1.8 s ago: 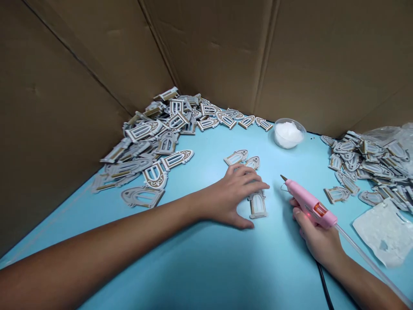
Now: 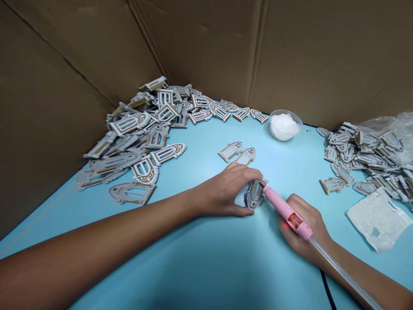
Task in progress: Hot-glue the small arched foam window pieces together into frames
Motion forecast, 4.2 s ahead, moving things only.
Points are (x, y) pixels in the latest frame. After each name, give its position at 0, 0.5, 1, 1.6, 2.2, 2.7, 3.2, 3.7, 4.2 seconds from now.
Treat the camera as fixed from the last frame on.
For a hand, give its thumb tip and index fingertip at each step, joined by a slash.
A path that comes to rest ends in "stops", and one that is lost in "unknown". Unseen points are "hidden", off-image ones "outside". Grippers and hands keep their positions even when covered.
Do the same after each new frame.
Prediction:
pink hot glue gun: (288, 213) (289, 215) (289, 214) (283, 217) (317, 186) (316, 187) (316, 188) (321, 182) hidden
small arched foam window piece: (256, 194) (256, 194) (256, 193) (255, 192) (257, 195) (258, 188) (296, 166) (317, 153) (317, 153)
small arched foam window piece: (245, 157) (245, 157) (245, 157) (245, 157) (245, 157) (245, 157) (250, 168) (259, 196) (251, 191)
left hand: (255, 211)/(264, 183) (254, 212)/(260, 187) (255, 212)/(253, 193) (253, 208)/(253, 197) (251, 217)/(253, 200) (251, 205)/(239, 197) (248, 191)/(255, 181) (248, 211)/(261, 197) (245, 206)/(255, 175)
right hand: (285, 216)/(289, 226) (284, 218)/(291, 229) (285, 217)/(292, 229) (284, 222)/(278, 220) (297, 191)/(295, 187) (297, 193)/(295, 189) (296, 194)/(294, 190) (302, 185)/(300, 179) unknown

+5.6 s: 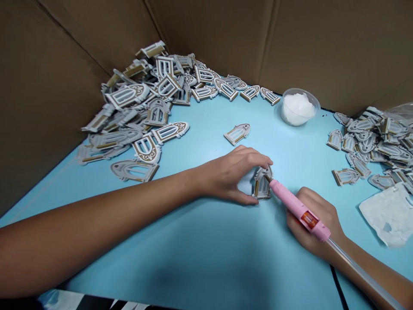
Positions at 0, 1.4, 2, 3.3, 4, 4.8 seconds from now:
pink hot glue gun: (299, 211) (294, 214) (302, 196) (312, 189) (297, 209) (296, 209)
small arched foam window piece: (262, 183) (262, 180) (263, 179) (259, 174) (263, 182) (263, 181)
left hand: (258, 202)/(272, 172) (259, 201)/(268, 172) (260, 199)/(266, 173) (252, 193)/(261, 168) (260, 203)/(258, 183) (261, 204)/(258, 184)
right hand: (293, 210)/(300, 223) (292, 212)/(284, 209) (299, 201)/(293, 196) (299, 192)/(298, 194) (293, 205)/(297, 217) (292, 205)/(299, 219)

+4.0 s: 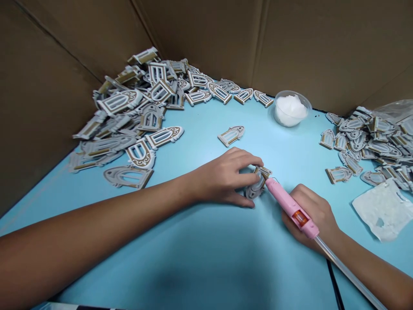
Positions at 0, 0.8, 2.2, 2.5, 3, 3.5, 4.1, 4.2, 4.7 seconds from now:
pink hot glue gun: (292, 208) (291, 208) (305, 189) (311, 191) (309, 195) (305, 196) (322, 186) (323, 179) (308, 196)
small arched foam window piece: (257, 183) (257, 182) (259, 178) (267, 172) (322, 157) stops
small arched foam window piece: (231, 135) (231, 135) (231, 135) (231, 135) (260, 160) (250, 168) (263, 173) (255, 176) (242, 167)
left hand: (256, 204)/(254, 184) (257, 205)/(253, 184) (254, 200)/(259, 166) (254, 183)/(253, 181) (252, 179)/(254, 160) (251, 183)/(252, 168) (252, 192)/(256, 179) (252, 192)/(249, 183) (247, 189)/(251, 152)
right hand: (288, 204)/(292, 216) (288, 204)/(294, 218) (296, 193)/(292, 188) (298, 191)/(294, 188) (296, 195)/(293, 191) (295, 196)/(290, 194) (298, 188)/(299, 192) (301, 183)/(300, 187) (292, 195)/(295, 205)

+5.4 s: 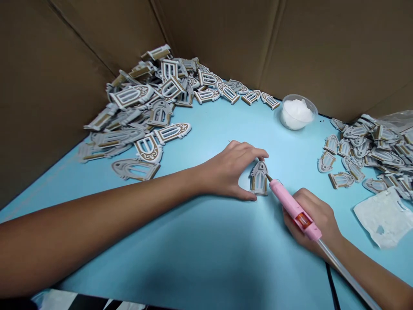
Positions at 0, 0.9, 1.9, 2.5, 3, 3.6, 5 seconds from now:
pink hot glue gun: (295, 210) (290, 218) (288, 217) (288, 211) (312, 192) (313, 190) (292, 213)
small arched foam window piece: (259, 178) (261, 185) (260, 184) (260, 181) (258, 181) (267, 182) (259, 182)
left hand: (254, 198)/(266, 161) (258, 206)/(270, 171) (260, 205)/(268, 169) (260, 204)/(267, 166) (259, 186)/(263, 165) (252, 190)/(254, 174) (256, 206)/(257, 184)
right hand: (289, 208)/(292, 217) (291, 210)/(296, 229) (296, 209)/(281, 212) (294, 209)/(283, 209) (298, 192)/(296, 191) (298, 191)/(296, 186) (292, 208)/(293, 220)

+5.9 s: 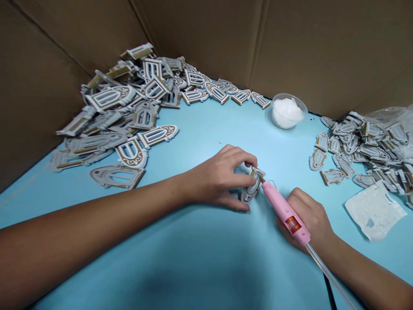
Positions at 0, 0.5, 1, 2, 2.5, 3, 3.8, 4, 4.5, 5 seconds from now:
pink hot glue gun: (286, 213) (283, 213) (279, 213) outside (407, 244) stops
small arched foam window piece: (252, 184) (252, 184) (252, 181) (256, 167) (255, 164) (246, 169) (323, 155) (321, 159) (318, 154) (312, 156)
small arched foam window piece: (332, 177) (332, 177) (332, 177) (332, 177) (332, 177) (327, 178) (336, 162) (336, 162) (329, 169) (336, 190)
left hand: (251, 209)/(250, 188) (252, 207)/(250, 186) (251, 203)/(247, 188) (250, 181)/(254, 154) (253, 182)/(253, 149) (248, 181)/(254, 152) (321, 162)/(323, 141) (324, 169)/(322, 146) (319, 158)/(316, 146) (314, 159)/(313, 149)
right hand: (284, 208)/(288, 223) (285, 209)/(279, 215) (286, 209)/(275, 208) (401, 239)/(394, 243) (402, 286)/(412, 270) (338, 192)/(335, 183) (337, 167)/(344, 165) (339, 165)/(346, 162) (334, 174)/(342, 162) (356, 210)/(366, 175)

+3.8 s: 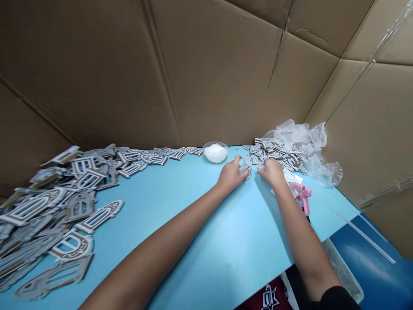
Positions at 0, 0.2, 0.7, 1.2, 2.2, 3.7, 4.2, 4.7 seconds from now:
small arched foam window piece: (261, 167) (262, 167) (260, 174) (260, 185) hidden hidden hidden hidden
crumpled clear plastic bag: (328, 173) (328, 173) (328, 173) (328, 173) (320, 170) (326, 167) (323, 147) (312, 143)
left hand: (245, 173)/(241, 160) (251, 176)/(244, 163) (247, 170)/(243, 164) (242, 173)/(241, 167) (237, 175)/(243, 165) (325, 146)/(319, 142) (278, 157)/(278, 155) (259, 173)/(261, 169)
right hand: (257, 171)/(261, 168) (259, 169)/(263, 165) (259, 176)/(261, 166) (264, 190)/(262, 170) (314, 168)/(314, 164) (329, 194)/(323, 194) (326, 163)/(321, 162) (311, 146)/(312, 143)

